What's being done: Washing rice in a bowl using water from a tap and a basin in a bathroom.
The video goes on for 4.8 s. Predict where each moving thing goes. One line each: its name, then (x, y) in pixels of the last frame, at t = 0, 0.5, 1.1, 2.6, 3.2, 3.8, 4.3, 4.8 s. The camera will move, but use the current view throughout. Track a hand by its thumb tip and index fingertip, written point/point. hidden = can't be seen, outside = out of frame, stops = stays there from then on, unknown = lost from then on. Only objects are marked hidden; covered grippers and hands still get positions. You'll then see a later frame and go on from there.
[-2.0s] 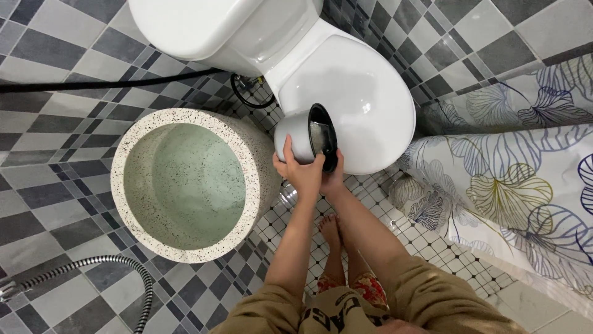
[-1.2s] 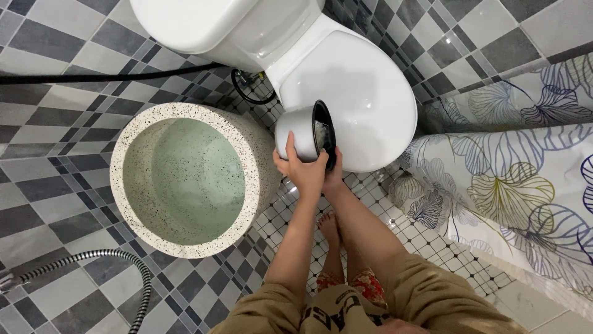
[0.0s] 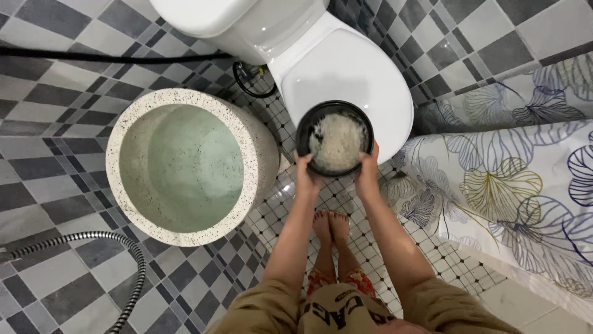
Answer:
black and silver rice pot: (335, 138) (326, 138) (342, 116) (331, 120) stops
blue-gray plastic water dipper: hidden hidden hidden outside outside outside outside (84, 176)
left hand: (307, 156)/(317, 145) (302, 150)/(315, 139) (316, 125)/(307, 112) (264, 153)/(264, 145) (139, 172)/(137, 154) (21, 121)/(32, 122) (48, 160)/(73, 148) (157, 164)/(139, 157)
right hand: (359, 152)/(368, 134) (350, 153)/(366, 127) (362, 130)/(362, 118) (297, 139)/(306, 114) (168, 145)/(163, 128) (54, 92)/(88, 88) (72, 120)/(90, 100) (178, 111)/(178, 113)

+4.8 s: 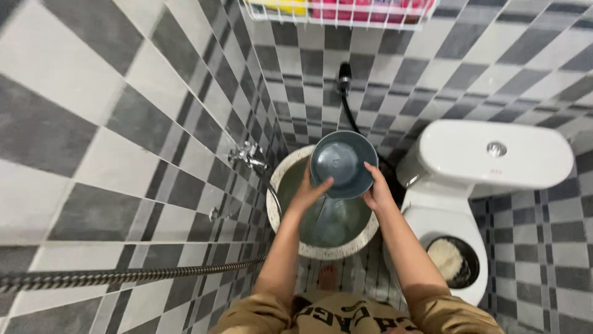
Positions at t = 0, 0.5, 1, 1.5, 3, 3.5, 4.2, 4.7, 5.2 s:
blue-gray plastic water dipper: (344, 164) (300, 197) (306, 204) (320, 197) (395, 270) (406, 266) (412, 267) (430, 293) (437, 306)
left hand: (327, 175)/(312, 156) (314, 227)/(301, 238) (309, 232)/(304, 231) (315, 220)/(314, 230) (370, 291)/(366, 284) (369, 284)/(365, 278) (370, 283)/(362, 274) (378, 306)/(381, 293) (386, 321)/(380, 309)
right hand: (367, 163)/(358, 160) (331, 211)/(348, 204) (327, 234)/(333, 226) (338, 247)/(339, 234) (357, 268)/(355, 264) (355, 266)/(357, 257) (359, 269)/(359, 265) (358, 272)/(358, 260) (355, 272)/(354, 265)

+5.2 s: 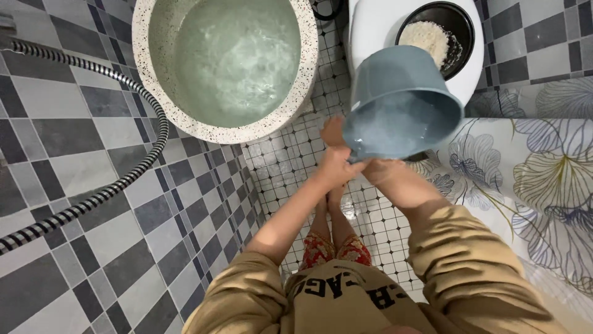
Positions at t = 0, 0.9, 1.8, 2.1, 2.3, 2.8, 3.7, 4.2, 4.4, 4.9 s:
blue-gray plastic water dipper: (402, 105) (344, 95) (332, 95) (333, 106) (334, 124) (316, 188) (312, 133) (198, 27) (201, 32) (230, 49)
left hand: (370, 161)/(360, 154) (347, 140)/(340, 138) (339, 135)/(337, 128) (341, 166)/(340, 153) (328, 167)/(328, 163) (293, 214)/(297, 208) (287, 175)/(286, 159) (213, 96)/(196, 74) (210, 76)/(202, 69) (244, 66)/(238, 73)
right hand: (330, 135)/(326, 129) (347, 126)/(343, 126) (348, 128)/(351, 116) (340, 134)/(336, 145) (335, 148)/(325, 154) (344, 178)/(344, 178) (358, 120)/(350, 118) (350, 55)/(358, 48) (389, 49)/(430, 27) (424, 72)/(450, 67)

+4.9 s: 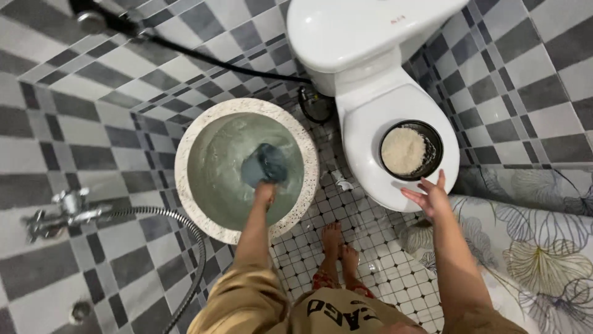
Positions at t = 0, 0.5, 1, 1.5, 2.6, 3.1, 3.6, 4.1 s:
black and silver rice pot: (410, 150) (408, 151) (435, 166) (462, 211) (473, 228) (470, 226) stops
blue-gray plastic water dipper: (264, 165) (251, 158) (311, 128) (373, 123) (388, 136) (367, 142) (366, 122) (391, 117)
left hand: (276, 177)/(271, 181) (252, 187)/(265, 197) (307, 175)/(313, 182) (376, 159)/(371, 160) (381, 174)/(372, 163) (363, 179)/(354, 173) (366, 161)/(358, 155) (374, 161)/(370, 150)
right hand: (421, 179)/(441, 170) (410, 175)/(423, 162) (443, 197)/(450, 181) (480, 250)/(491, 231) (490, 268)/(502, 247) (488, 268)/(500, 247) (487, 265)/(496, 246) (490, 263)/(503, 243)

